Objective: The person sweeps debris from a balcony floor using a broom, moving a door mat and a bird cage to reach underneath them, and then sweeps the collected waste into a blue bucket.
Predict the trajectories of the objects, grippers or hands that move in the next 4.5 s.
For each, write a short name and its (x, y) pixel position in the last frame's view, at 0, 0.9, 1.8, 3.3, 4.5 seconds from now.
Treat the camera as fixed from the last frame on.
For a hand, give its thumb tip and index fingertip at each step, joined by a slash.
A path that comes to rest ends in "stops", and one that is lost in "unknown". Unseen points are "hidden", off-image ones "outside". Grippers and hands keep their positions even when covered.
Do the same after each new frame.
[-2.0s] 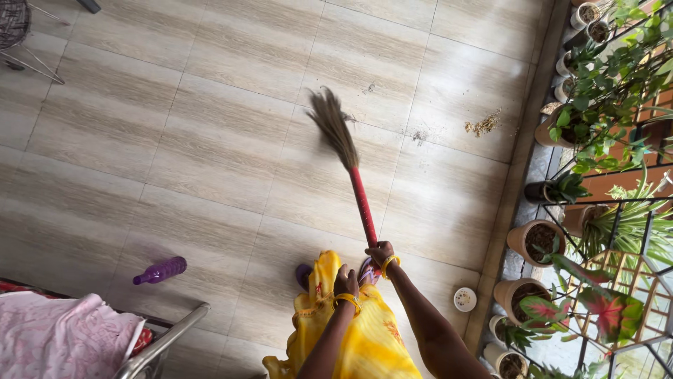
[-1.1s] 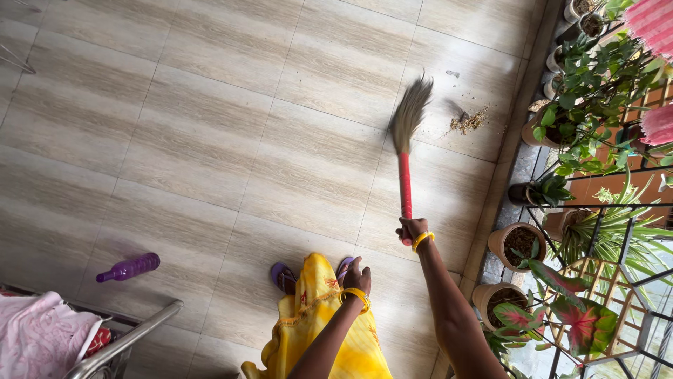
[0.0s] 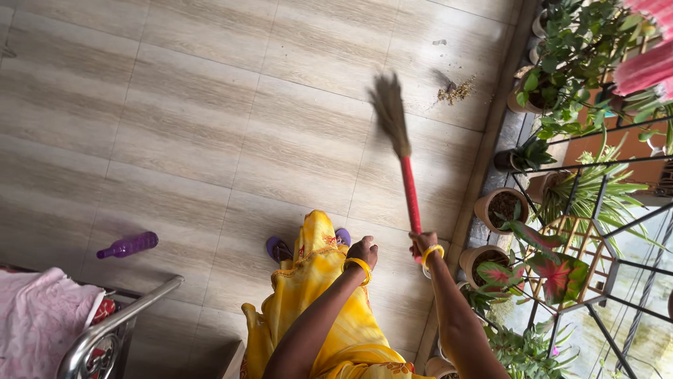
grass broom with red handle: (406, 165) (368, 144) (394, 155) (406, 220) (267, 94)
left hand: (377, 244)/(371, 236) (379, 248)/(363, 238) (373, 255)/(367, 246) (386, 289)/(382, 277) (279, 182)/(273, 177)
right hand: (405, 229)/(410, 237) (374, 246)/(378, 247) (386, 233)/(391, 236) (428, 292)/(432, 289) (283, 154)/(293, 155)

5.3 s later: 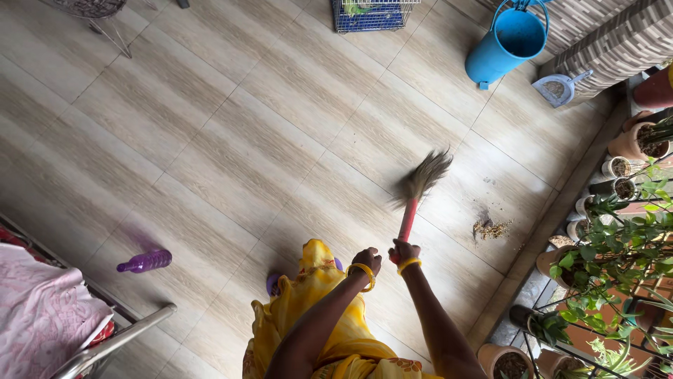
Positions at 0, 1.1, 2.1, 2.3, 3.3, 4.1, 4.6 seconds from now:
grass broom with red handle: (411, 206) (380, 149) (246, 73) (285, 67) (399, 118) (362, 95) (396, 28)
left hand: (381, 254)/(376, 249) (310, 188)/(307, 186) (288, 154)/(278, 156) (293, 156)/(286, 158) (354, 156)/(353, 158) (309, 117)/(311, 118) (347, 50)/(347, 53)
right hand: (392, 236)/(396, 243) (348, 187)/(351, 192) (281, 134)/(286, 131) (298, 123)/(304, 124) (365, 156)/(365, 163) (328, 124)/(333, 130) (350, 69)/(351, 74)

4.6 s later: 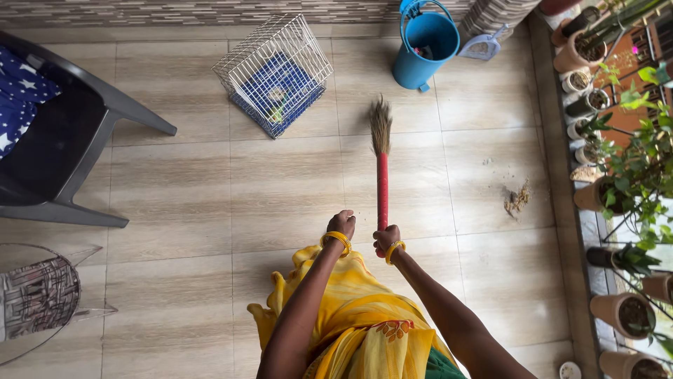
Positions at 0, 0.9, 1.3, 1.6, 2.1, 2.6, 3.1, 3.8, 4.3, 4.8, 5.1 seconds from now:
grass broom with red handle: (382, 166) (331, 77) (334, 50) (324, 51) (316, 57) (309, 56) (317, 65) (297, 88) (261, 93) (261, 111) (285, 133)
wire bird cage with blue tray: (274, 78) (274, 78) (274, 78) (274, 78) (274, 78) (278, 77) (250, 101) (226, 130) (216, 149) (211, 166) (213, 168)
left hand: (355, 215)/(352, 212) (309, 143)/(314, 149) (310, 108)/(314, 116) (307, 91)/(311, 101) (261, 86)/(253, 92) (239, 90)/(243, 92) (206, 120)/(208, 120) (187, 164)/(188, 167) (176, 189)/(179, 188) (176, 208)/(179, 211) (240, 169)/(217, 177)
right hand: (373, 232)/(376, 234) (313, 131)/(314, 136) (312, 100)/(314, 106) (309, 86)/(309, 96) (297, 83)/(297, 90) (292, 79)/(293, 86) (296, 98)/(298, 103) (296, 153)/(299, 153) (292, 159)/(297, 155) (316, 155)/(316, 149) (335, 168)/(342, 161)

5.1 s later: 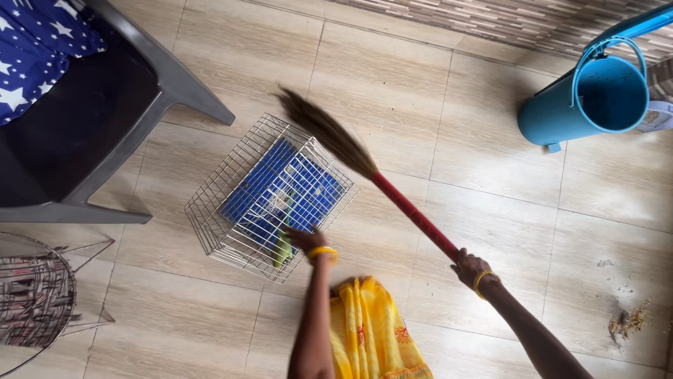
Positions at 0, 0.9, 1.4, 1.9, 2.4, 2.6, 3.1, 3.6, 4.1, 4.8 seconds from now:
grass broom with red handle: (386, 186) (406, 191) (411, 134) (485, 157) (500, 147) (494, 179) (463, 186) (597, 285) (477, 272) (635, 355)
left hand: (314, 221)/(281, 226) (426, 288)/(416, 272) (404, 269)/(395, 253) (401, 261)/(396, 244) (396, 253)/(395, 243) (393, 257)/(393, 247) (428, 278)/(429, 265) (497, 348)/(495, 332) outside/(515, 378) outside
right hand: (449, 265)/(459, 255) (420, 288)/(428, 286) (399, 201)/(402, 204) (428, 213)/(427, 217) (461, 185)/(458, 190) (442, 228)/(439, 231) (433, 259)/(433, 265) (538, 326)/(535, 337) outside outside

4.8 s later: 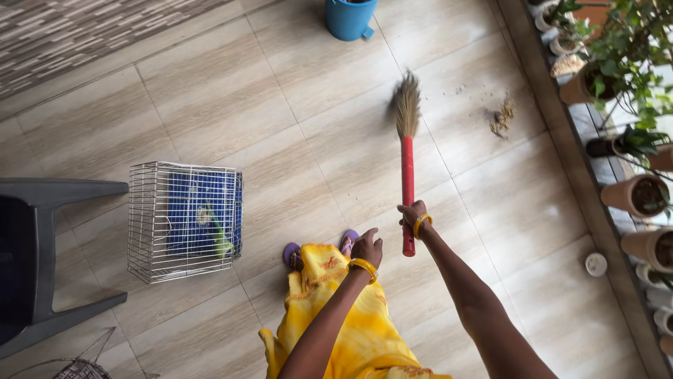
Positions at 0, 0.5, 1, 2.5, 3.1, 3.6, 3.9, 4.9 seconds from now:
grass broom with red handle: (407, 151) (382, 219) (411, 178) outside (398, 1) outside outside outside
blue lidded bucket: (350, 15) (350, 15) (350, 15) (350, 15) (350, 15) outside (282, 9) (255, 2)
left hand: (381, 239)/(376, 227) (409, 268)/(408, 255) (389, 242)/(387, 232) (356, 44)/(355, 45) (334, 16)/(327, 18) (322, 16)/(320, 18) (266, 38)/(262, 41) (367, 39)/(365, 36)
right hand: (398, 205)/(403, 211) (421, 283)/(427, 279) (408, 247)/(413, 247) (394, 21)/(394, 30) (375, 27)/(370, 36) (379, 12)/(377, 21) (365, 20)/(368, 27) (393, 42)/(394, 46)

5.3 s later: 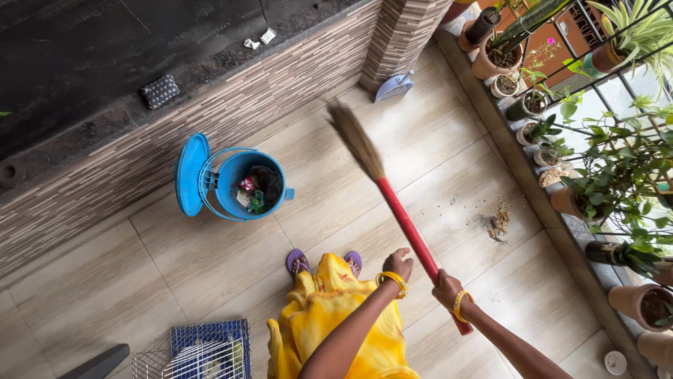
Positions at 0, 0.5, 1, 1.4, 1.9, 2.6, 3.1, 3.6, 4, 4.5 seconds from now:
grass broom with red handle: (389, 195) (355, 187) (367, 159) (390, 163) (369, 205) (385, 218) (389, 206) (475, 174) (493, 137) (519, 101)
left hand: (409, 256)/(406, 248) (378, 248)/(373, 240) (368, 235)/(363, 230) (375, 235)/(370, 229) (400, 251)/(395, 241) (330, 264)/(329, 253) (378, 254)/(378, 247) (443, 230)/(444, 223) (411, 236)/(412, 234) (551, 200)/(545, 202)
right hand: (435, 286)/(436, 279) (401, 244)/(401, 239) (368, 229)/(370, 230) (394, 214)/(398, 217) (389, 279)/(395, 278) (355, 283)/(358, 285) (383, 271)/(387, 274) (461, 250)/(463, 249) (484, 213)/(488, 212) (524, 174)/(526, 173)

